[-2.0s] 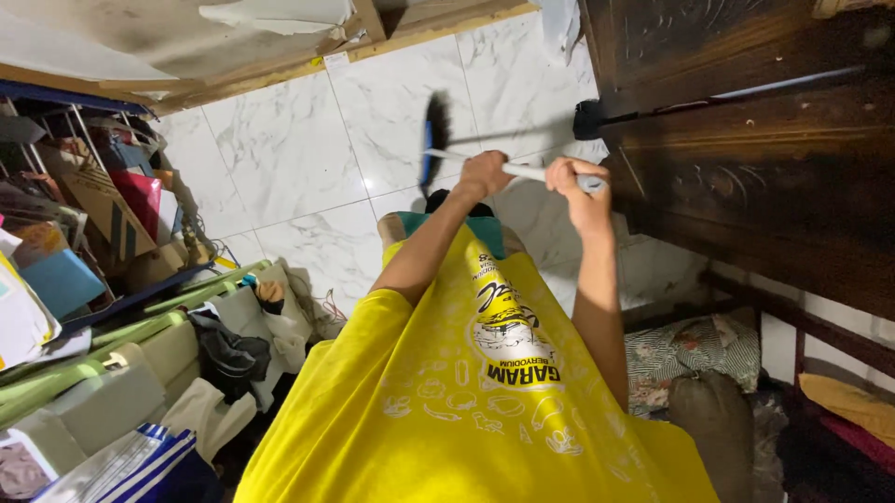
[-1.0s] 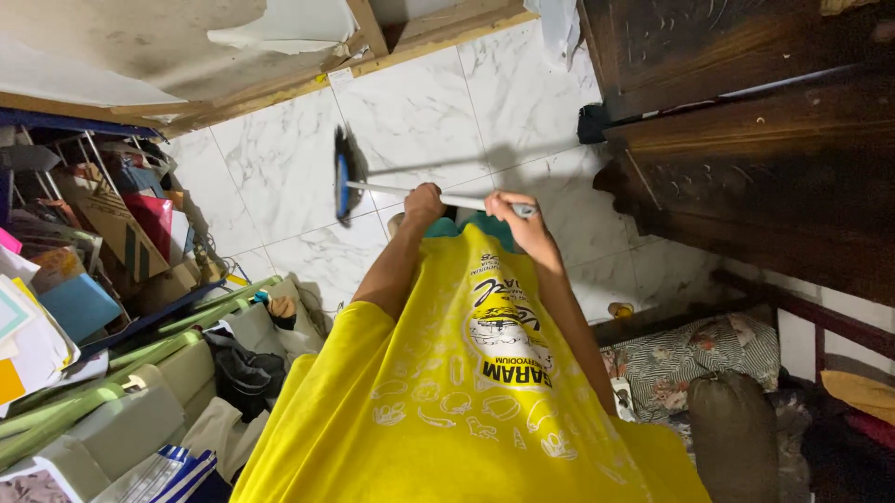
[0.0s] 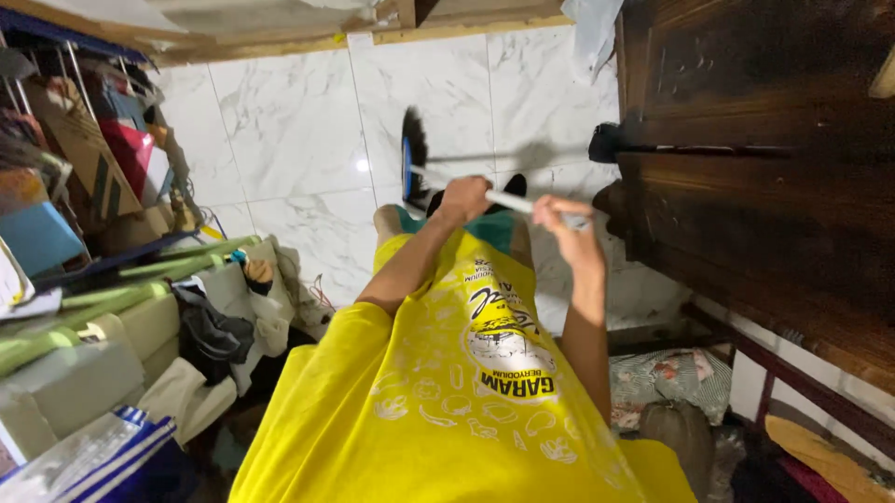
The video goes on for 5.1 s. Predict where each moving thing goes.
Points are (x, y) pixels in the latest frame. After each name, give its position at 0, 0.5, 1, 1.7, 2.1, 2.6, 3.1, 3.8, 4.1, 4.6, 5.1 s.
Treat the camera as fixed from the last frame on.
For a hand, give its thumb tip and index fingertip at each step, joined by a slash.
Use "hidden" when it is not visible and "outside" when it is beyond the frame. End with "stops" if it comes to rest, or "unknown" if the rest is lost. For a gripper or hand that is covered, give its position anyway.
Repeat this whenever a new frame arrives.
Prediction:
broom with blue head and white handle: (439, 179) (393, 174) (387, 177) (388, 171) (419, 164) (409, 183) (385, 173) (402, 174) (433, 186) (410, 192) (423, 181)
left hand: (490, 197)/(487, 194) (455, 187)/(445, 187) (451, 189)/(439, 187) (448, 193)/(442, 185) (465, 187)/(465, 182) (453, 199)/(457, 192) (449, 181)/(440, 183) (458, 184)/(446, 188) (474, 206)/(465, 205) (452, 209)/(459, 200) (465, 199)/(464, 196)
right hand: (541, 209)/(537, 220) (488, 208)/(497, 225) (492, 199)/(497, 220) (503, 202)/(509, 222) (501, 203)/(506, 220) (487, 216)/(496, 227) (500, 198)/(505, 220) (516, 199)/(516, 220) (499, 233)/(504, 237) (510, 231)/(516, 245) (525, 215)/(529, 232)

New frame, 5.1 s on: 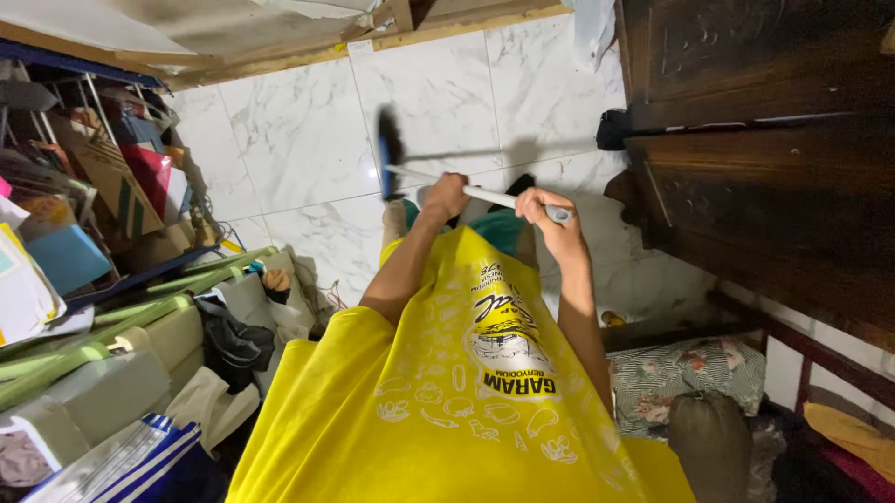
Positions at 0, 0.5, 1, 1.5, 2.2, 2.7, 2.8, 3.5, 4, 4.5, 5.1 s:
broom with blue head and white handle: (425, 177) (438, 174) (405, 181) (446, 173) (460, 172) (478, 174) (483, 175) (493, 172) (464, 183) (530, 180) (608, 190)
left hand: (470, 193)/(469, 191) (472, 202)/(476, 195) (449, 196)/(445, 197) (490, 197)/(486, 194) (507, 195)/(498, 196) (536, 188)/(529, 194) (536, 190)/(533, 192) (539, 200)/(541, 197) (509, 206)/(516, 202) (579, 218)/(575, 209) (629, 219)/(630, 218)
right hand: (526, 202)/(532, 219) (513, 220)/(514, 225) (513, 210)/(519, 227) (550, 209)/(559, 225) (562, 204)/(558, 225) (581, 201)/(574, 204) (630, 210)/(596, 206) (632, 201)/(595, 223) (639, 211)/(602, 232) (740, 233)/(691, 245) (772, 232)/(734, 253)

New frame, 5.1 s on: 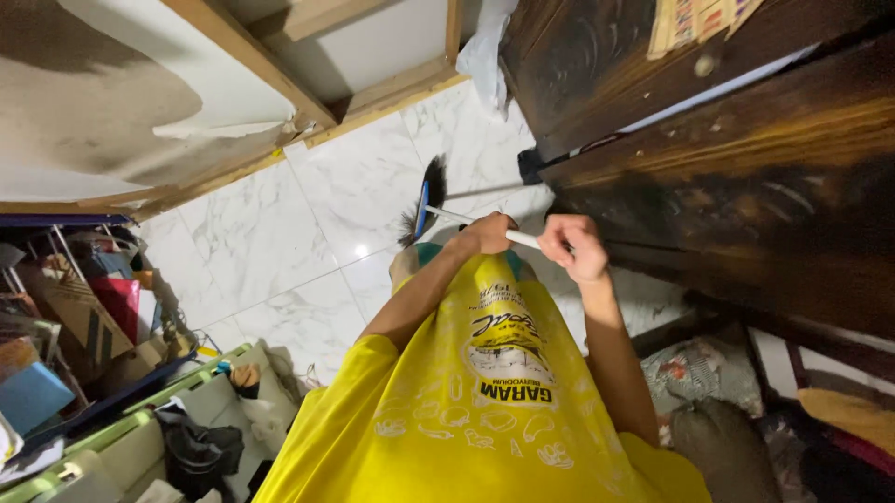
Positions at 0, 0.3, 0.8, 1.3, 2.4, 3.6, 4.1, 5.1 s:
broom with blue head and white handle: (463, 219) (444, 215) (451, 201) (404, 235) (445, 201) (405, 222) (447, 200) (464, 199)
left hand: (510, 240)/(515, 239) (490, 234)/(493, 233) (501, 207)/(503, 202) (457, 226)/(456, 226) (501, 199)/(496, 206) (455, 229)/(460, 224) (498, 222)/(497, 225) (503, 224)/(507, 221)
right hand: (572, 225)/(562, 250) (577, 199)/(555, 227) (555, 164)/(534, 198) (489, 180)/(486, 210) (544, 167)/(536, 195) (504, 192)/(493, 216) (577, 187)/(555, 211) (583, 178)/(565, 210)

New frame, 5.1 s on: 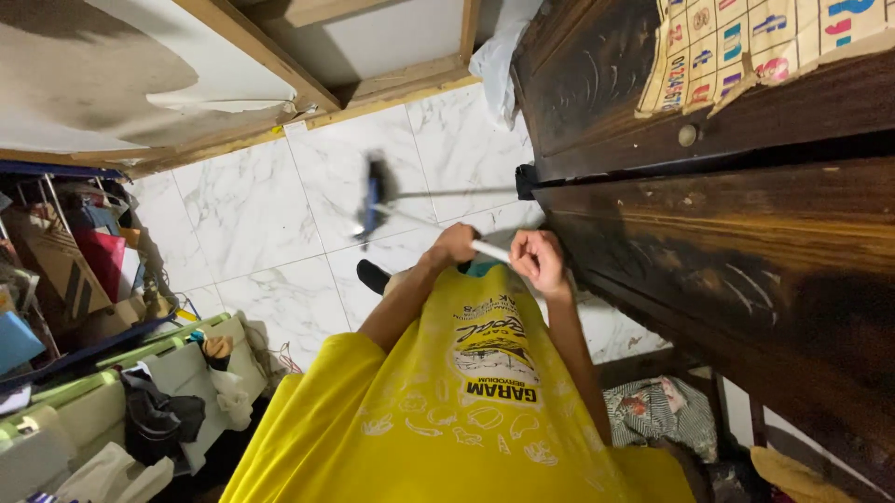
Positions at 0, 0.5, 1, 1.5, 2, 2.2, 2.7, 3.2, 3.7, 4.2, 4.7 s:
broom with blue head and white handle: (431, 225) (392, 223) (265, 263) (192, 293) (197, 295) (178, 308) (202, 280) (197, 300) (192, 274) (217, 285) (224, 277)
left hand: (473, 250)/(478, 247) (439, 248)/(446, 245) (335, 274)/(337, 270) (275, 284)/(279, 283) (278, 295)/(284, 291) (261, 295)/(266, 295) (286, 280)/(290, 276) (276, 294)/(283, 292) (271, 280)/(288, 272) (294, 285)/(305, 277) (296, 282)/(304, 278)
right hand: (542, 230)/(521, 258) (481, 245)/(488, 270) (302, 286)/(321, 302) (240, 279)/(262, 298) (199, 309)/(228, 329) (203, 289)/(228, 311) (208, 285)/(235, 306) (246, 275)/(262, 301) (217, 274)/(241, 300) (209, 285)/(242, 305) (298, 255)/(314, 282)

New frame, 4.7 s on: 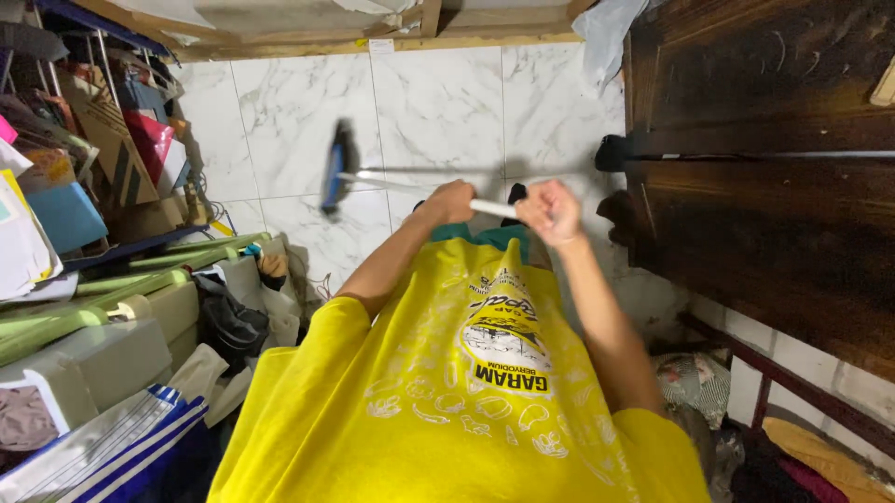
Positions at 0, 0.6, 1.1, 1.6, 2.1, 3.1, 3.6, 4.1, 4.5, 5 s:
broom with blue head and white handle: (417, 191) (500, 174) (527, 164) (578, 171) (660, 160) (651, 162) (658, 168) (553, 183) (601, 165) (550, 183)
left hand: (469, 211)/(473, 209) (539, 208)/(541, 209) (554, 188)/(554, 186) (607, 194)/(603, 188) (667, 192)/(664, 190) (658, 194)/(658, 190) (663, 197)/(660, 193) (578, 193)/(576, 192) (619, 194)/(615, 191) (581, 198)/(579, 197)
right hand: (556, 180)/(550, 211) (634, 197)/(613, 226) (641, 157)/(641, 189) (729, 153)/(714, 185) (819, 167)/(798, 197) (824, 183)/(783, 205) (792, 185)/(787, 205) (695, 173)/(700, 192) (756, 182)/(730, 201) (725, 166)/(700, 196)

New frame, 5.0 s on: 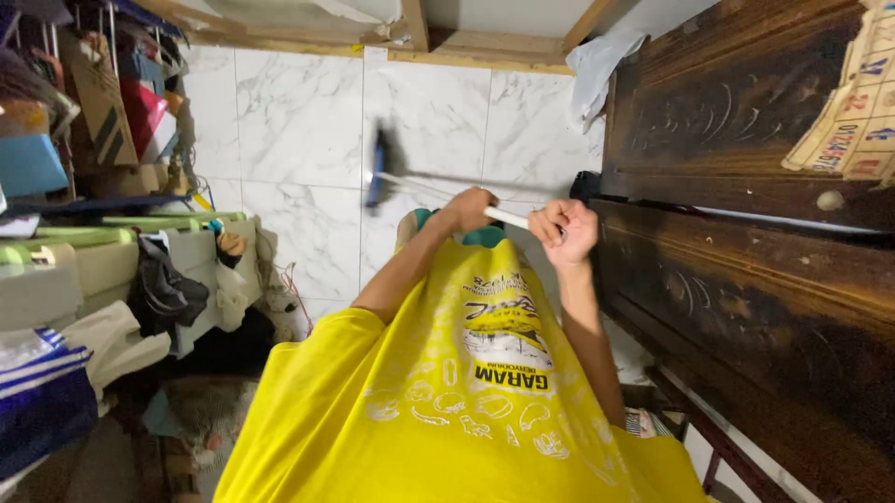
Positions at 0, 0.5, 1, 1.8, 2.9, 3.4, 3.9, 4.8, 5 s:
broom with blue head and white handle: (441, 194) (462, 196) (519, 192) (477, 205) (397, 279) (423, 292) (401, 361) (387, 329) (390, 338)
left hand: (489, 218)/(490, 216) (502, 218)/(503, 216) (539, 226)/(539, 220) (541, 218)/(535, 214) (453, 236)/(445, 231) (473, 236)/(465, 235) (434, 288)/(427, 287) (410, 273)/(409, 269) (423, 280)/(412, 271)
right hand: (583, 199)/(566, 227) (605, 213)/(581, 236) (616, 229)/(607, 255) (604, 200)/(603, 231) (457, 221)/(486, 230) (456, 255)/(486, 255) (402, 295)/(433, 282) (365, 300)/(393, 284) (377, 310)/(407, 290)

